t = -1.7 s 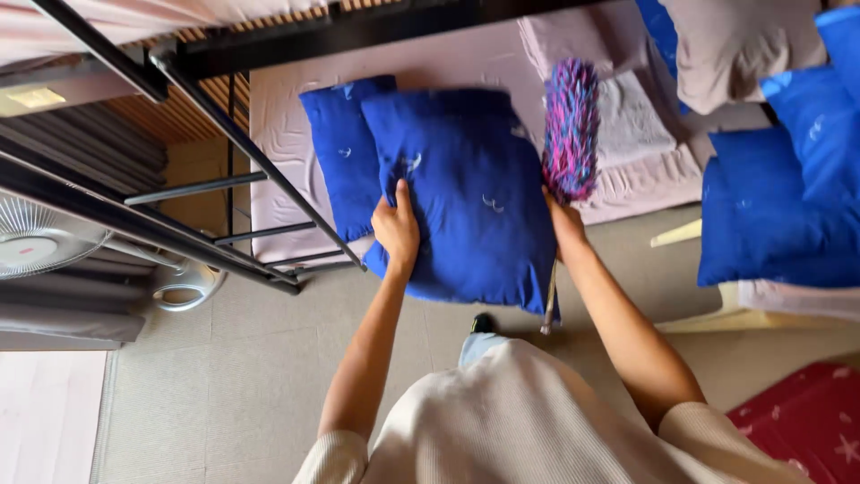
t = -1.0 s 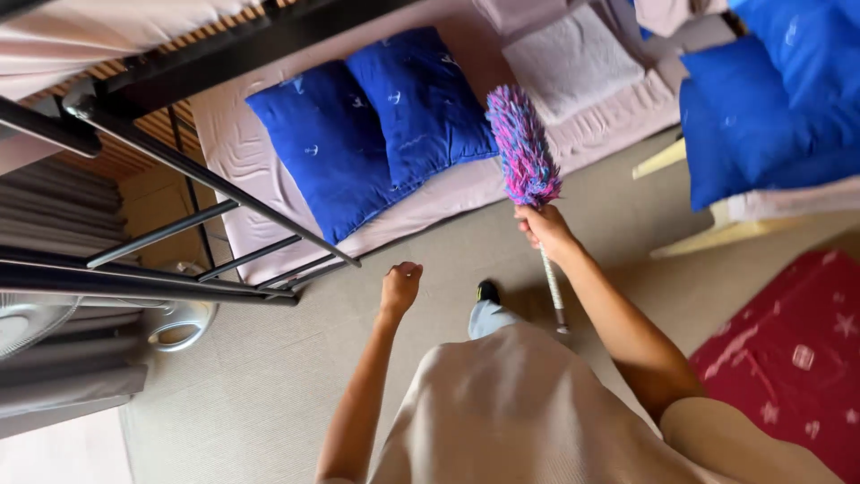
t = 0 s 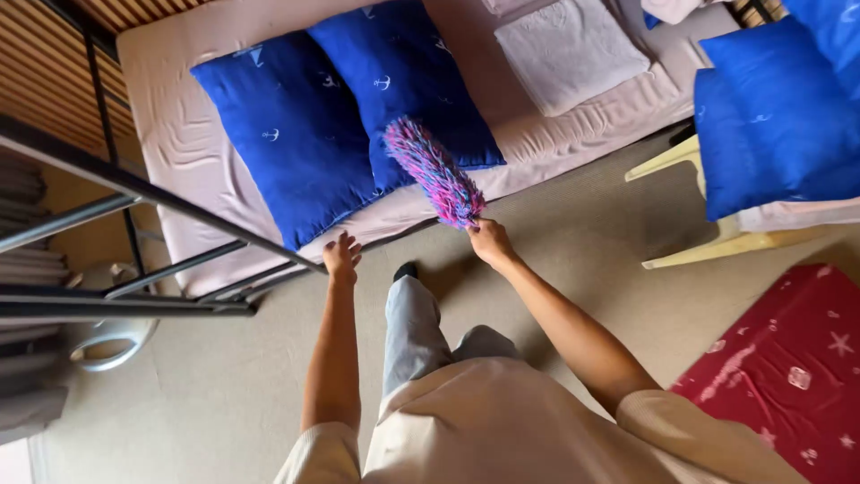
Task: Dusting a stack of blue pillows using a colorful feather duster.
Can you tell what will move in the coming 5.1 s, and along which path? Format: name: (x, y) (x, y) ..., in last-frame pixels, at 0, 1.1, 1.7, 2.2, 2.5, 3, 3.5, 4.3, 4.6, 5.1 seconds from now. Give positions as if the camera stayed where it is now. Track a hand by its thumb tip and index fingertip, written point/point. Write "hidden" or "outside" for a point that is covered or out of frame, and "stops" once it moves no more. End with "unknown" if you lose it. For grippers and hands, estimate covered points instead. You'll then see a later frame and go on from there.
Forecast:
colorful feather duster: (438, 175) (463, 161) (439, 326) (554, 439) (755, 354) outside outside outside outside outside
blue nautical pillow: (285, 134) (348, 256) outside outside outside outside outside outside outside outside
left hand: (342, 229)/(338, 237) (356, 226)/(342, 221) outside/(324, 462) outside outside outside outside outside outside outside
right hand: (468, 224)/(468, 229) (491, 283)/(494, 295) (555, 419)/(556, 433) outside (707, 407)/(681, 417) outside outside outside outside outside/(764, 475)

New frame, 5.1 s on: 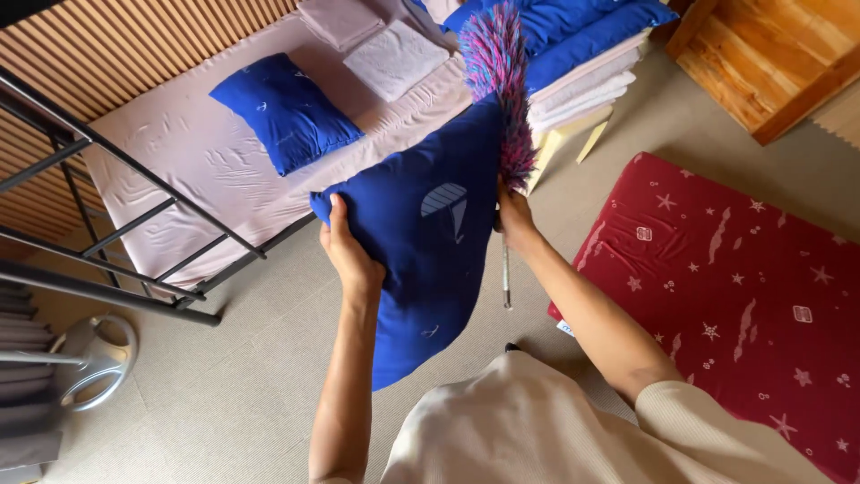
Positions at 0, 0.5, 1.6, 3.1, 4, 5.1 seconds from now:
colorful feather duster: (505, 101) (450, 85) (468, 162) (456, 81) (478, 153) (416, 136)
blue nautical pillow: (423, 235) (426, 212) (365, 218) (465, 248) (411, 228) (365, 225)
left hand: (332, 188)/(334, 199) (418, 171)/(342, 135) (241, 195)/(260, 206) (422, 239)/(413, 216) (309, 185)/(331, 204) (239, 232)/(258, 233)
right hand: (500, 177)/(490, 196) (440, 184)/(460, 194) (489, 225)/(494, 237) (440, 179)/(452, 191) (521, 221)/(523, 226) (459, 227)/(458, 244)

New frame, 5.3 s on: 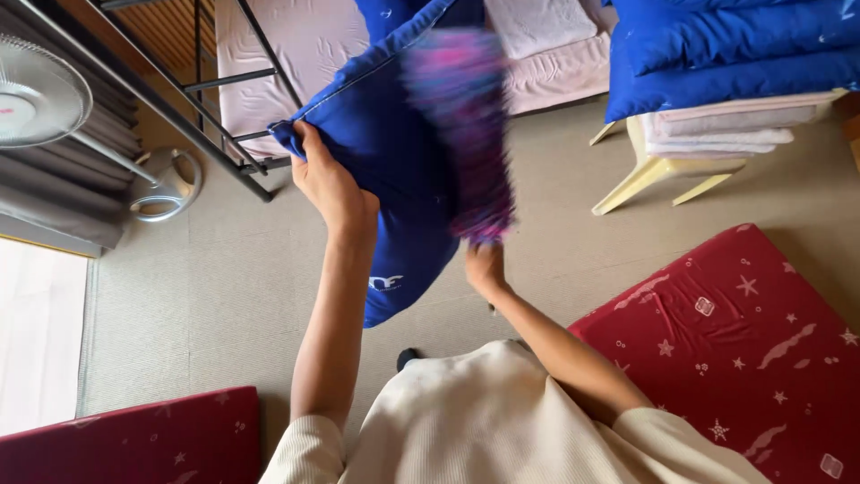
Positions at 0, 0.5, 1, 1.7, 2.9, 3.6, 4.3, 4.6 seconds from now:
colorful feather duster: (468, 141) (591, 68) (588, 100) (616, 111) (550, 53) (477, 115) (455, 148) (462, 160)
blue nautical pillow: (390, 161) (437, 198) (491, 183) (465, 208) (498, 193) (438, 193) (352, 190) (376, 153)
left hand: (297, 125)/(315, 131) (389, 90)/(393, 118) (574, 201)/(506, 147) (449, 145)/(463, 140) (442, 142)/(416, 153) (448, 122)/(446, 133) (212, 160)/(223, 174) (220, 108)/(247, 136)
right hand: (473, 239)/(465, 248) (547, 190)/(549, 197) (507, 216)/(513, 246) (569, 221)/(558, 238) (543, 148)/(552, 149) (532, 217)/(539, 242) (469, 231)/(471, 238) (448, 171)/(436, 201)

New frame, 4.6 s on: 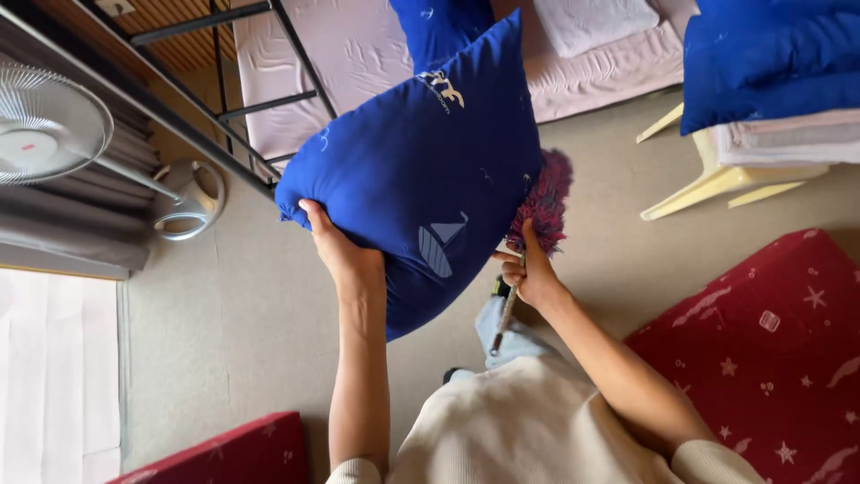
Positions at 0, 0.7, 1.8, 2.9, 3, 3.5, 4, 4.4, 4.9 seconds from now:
colorful feather duster: (544, 202) outside (712, 216) outside outside outside outside outside outside
blue nautical pillow: (423, 175) (374, 41) (394, 43) stops
left hand: (300, 183)/(317, 197) (346, 128)/(357, 139) (691, 202)/(697, 204) outside outside outside outside outside outside
right hand: (529, 215)/(512, 246) outside/(462, 10) (733, 294)/(734, 288) outside outside outside outside outside outside

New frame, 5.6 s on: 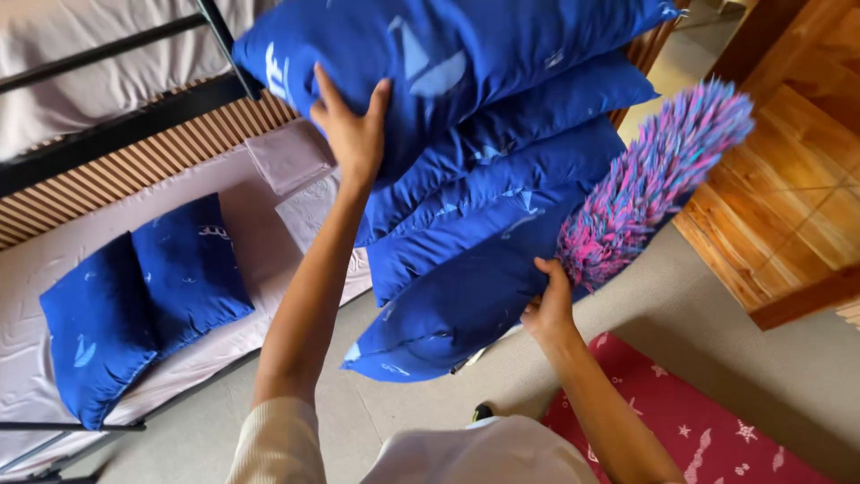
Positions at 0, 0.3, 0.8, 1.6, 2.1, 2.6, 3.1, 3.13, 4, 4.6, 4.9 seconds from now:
colorful feather duster: (642, 188) (628, 157) (586, 193) (434, 295) (398, 250) (315, 251) (129, 406) (165, 387) (321, 311) (314, 329) (361, 271)
blue nautical pillow: (464, 289) (481, 269) (467, 290) (262, 406) (234, 447) (193, 475) outside outside outside outside outside
blue nautical pillow: (443, 60) (453, 73) (348, 245) stops
left hand: (388, 83)/(315, 64) (393, 105)/(342, 78) (351, 351)/(373, 271) (184, 381)/(181, 374) (97, 455)/(104, 465) outside outside outside (82, 483)/outside outside outside
right hand: (538, 257)/(537, 274) (526, 226)/(528, 242) (487, 259)/(496, 277) (439, 375)/(441, 375) (426, 324)/(428, 333) (325, 318)/(340, 327) outside outside (385, 387)/(391, 421) (358, 425)/(365, 435) (363, 383)/(363, 384)

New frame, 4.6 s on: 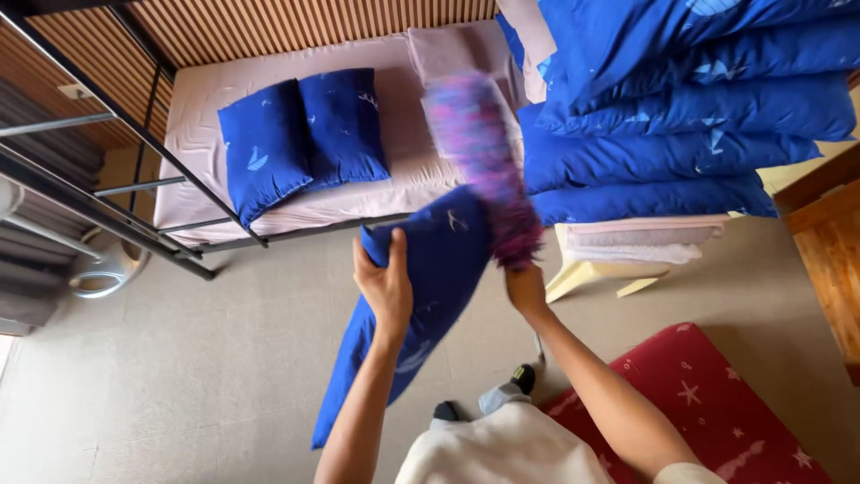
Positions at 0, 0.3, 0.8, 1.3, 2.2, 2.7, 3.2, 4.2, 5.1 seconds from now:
colorful feather duster: (489, 175) (556, 133) (524, 84) (521, 181) (423, 198) (429, 183) (508, 181) (467, 178) (426, 135)
blue nautical pillow: (423, 289) (440, 291) (494, 238) (462, 239) (377, 265) (388, 297) (464, 276) (398, 270) (400, 279)
left hand: (399, 232)/(391, 253) (371, 233)/(361, 245) (499, 206)/(464, 187) (436, 169)/(441, 195) (289, 218)/(305, 217) (444, 254)/(420, 269) (499, 233)/(426, 189) (334, 215)/(361, 227) (301, 318)/(265, 277)
right hand: (497, 264)/(498, 276) (517, 230)/(513, 233) (520, 188)/(521, 185) (545, 257)/(544, 260) (486, 269)/(483, 269) (476, 311)/(501, 302) (480, 284)/(492, 275) (498, 261)/(499, 277) (465, 231)/(459, 232)

